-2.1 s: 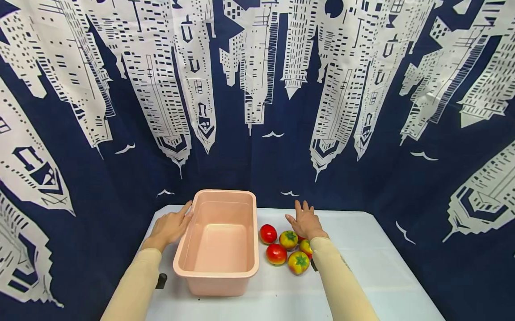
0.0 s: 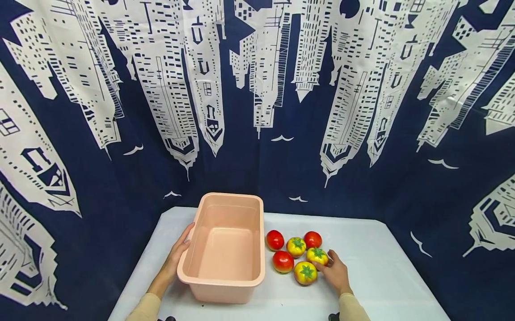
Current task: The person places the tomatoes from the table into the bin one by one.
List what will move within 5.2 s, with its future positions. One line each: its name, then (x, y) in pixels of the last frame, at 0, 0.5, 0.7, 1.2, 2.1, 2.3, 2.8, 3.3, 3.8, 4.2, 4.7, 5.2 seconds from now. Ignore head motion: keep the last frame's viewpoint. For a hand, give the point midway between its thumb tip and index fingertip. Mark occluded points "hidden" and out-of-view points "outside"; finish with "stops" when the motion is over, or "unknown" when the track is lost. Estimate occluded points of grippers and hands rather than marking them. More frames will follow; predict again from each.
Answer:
red and yellow tomato with green stem: (317, 258) (318, 257) (319, 257) (316, 247) (293, 213) (289, 211) (275, 205) (255, 204) (243, 209) (207, 236) stops
right hand: (327, 255) (327, 257) (328, 256) (325, 246) (305, 213) (302, 210) (289, 204) (270, 203) (260, 207) (264, 211) (276, 213) (292, 224)

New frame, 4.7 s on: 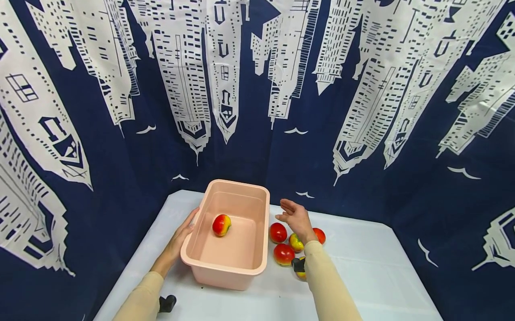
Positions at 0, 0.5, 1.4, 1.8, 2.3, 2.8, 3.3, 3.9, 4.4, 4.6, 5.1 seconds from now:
red and yellow tomato with green stem: (296, 242) (296, 242) (299, 239) (296, 240) (295, 239) (295, 240) (293, 232) (297, 219) (293, 213) (289, 208) (277, 199)
right hand: (284, 207) (299, 220) (309, 239) (304, 240) (303, 240) (302, 239) (300, 232) (305, 219) (301, 211) (297, 207) (285, 198)

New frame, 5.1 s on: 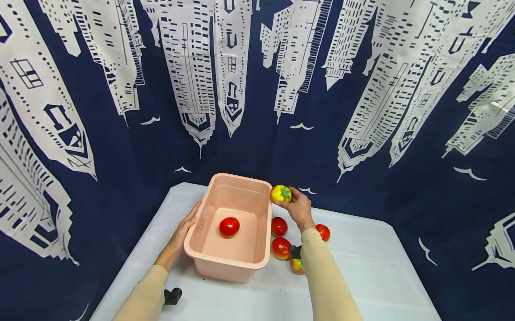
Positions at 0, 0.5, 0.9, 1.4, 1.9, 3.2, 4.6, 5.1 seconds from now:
red and yellow tomato with green stem: (281, 195) (271, 191) (263, 188) (259, 187) (252, 196) (250, 227) stops
right hand: (289, 194) (279, 190) (271, 187) (267, 186) (265, 190) (287, 214) (286, 227) (287, 225)

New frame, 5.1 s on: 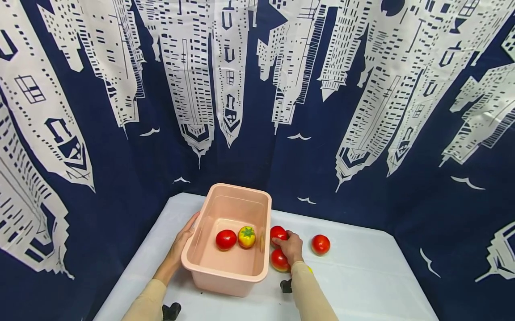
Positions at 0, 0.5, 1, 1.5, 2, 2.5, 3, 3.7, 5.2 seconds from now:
red and yellow tomato with green stem: (278, 235) (282, 228) (285, 217) (287, 211) (281, 199) (269, 192) (258, 192) (220, 224) (220, 224)
right hand: (286, 235) (290, 228) (293, 217) (294, 210) (289, 199) (276, 193) (265, 191) (271, 192) (332, 231)

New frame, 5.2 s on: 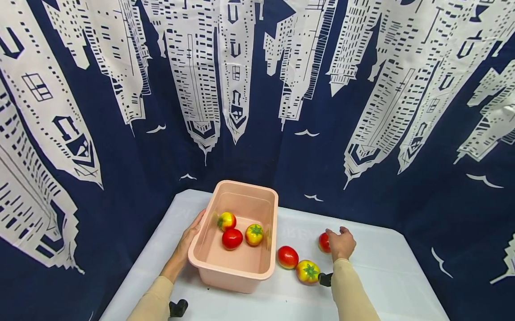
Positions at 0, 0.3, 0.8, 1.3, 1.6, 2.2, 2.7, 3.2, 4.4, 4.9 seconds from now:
red and yellow tomato: (325, 242) (327, 241) (327, 241) (330, 242) (328, 237) (319, 220) (307, 211) (294, 197) (250, 220) (250, 220)
right hand: (340, 230) (337, 239) (337, 241) (340, 241) (338, 235) (329, 219) (316, 209) (303, 196) (277, 190) (293, 195)

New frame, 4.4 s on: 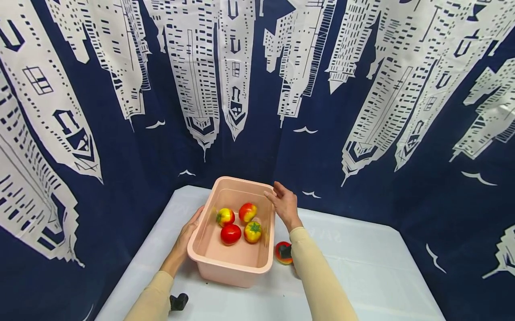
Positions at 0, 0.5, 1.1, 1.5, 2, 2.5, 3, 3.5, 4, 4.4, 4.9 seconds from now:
red tomato: (283, 252) (283, 252) (283, 252) (283, 252) (285, 252) (284, 253) (287, 249) (289, 233) (291, 221) (290, 212) (279, 202)
right hand: (275, 186) (292, 192) (296, 213) (295, 232) (290, 245) (290, 248) (293, 243) (297, 227) (300, 214) (298, 206) (287, 197)

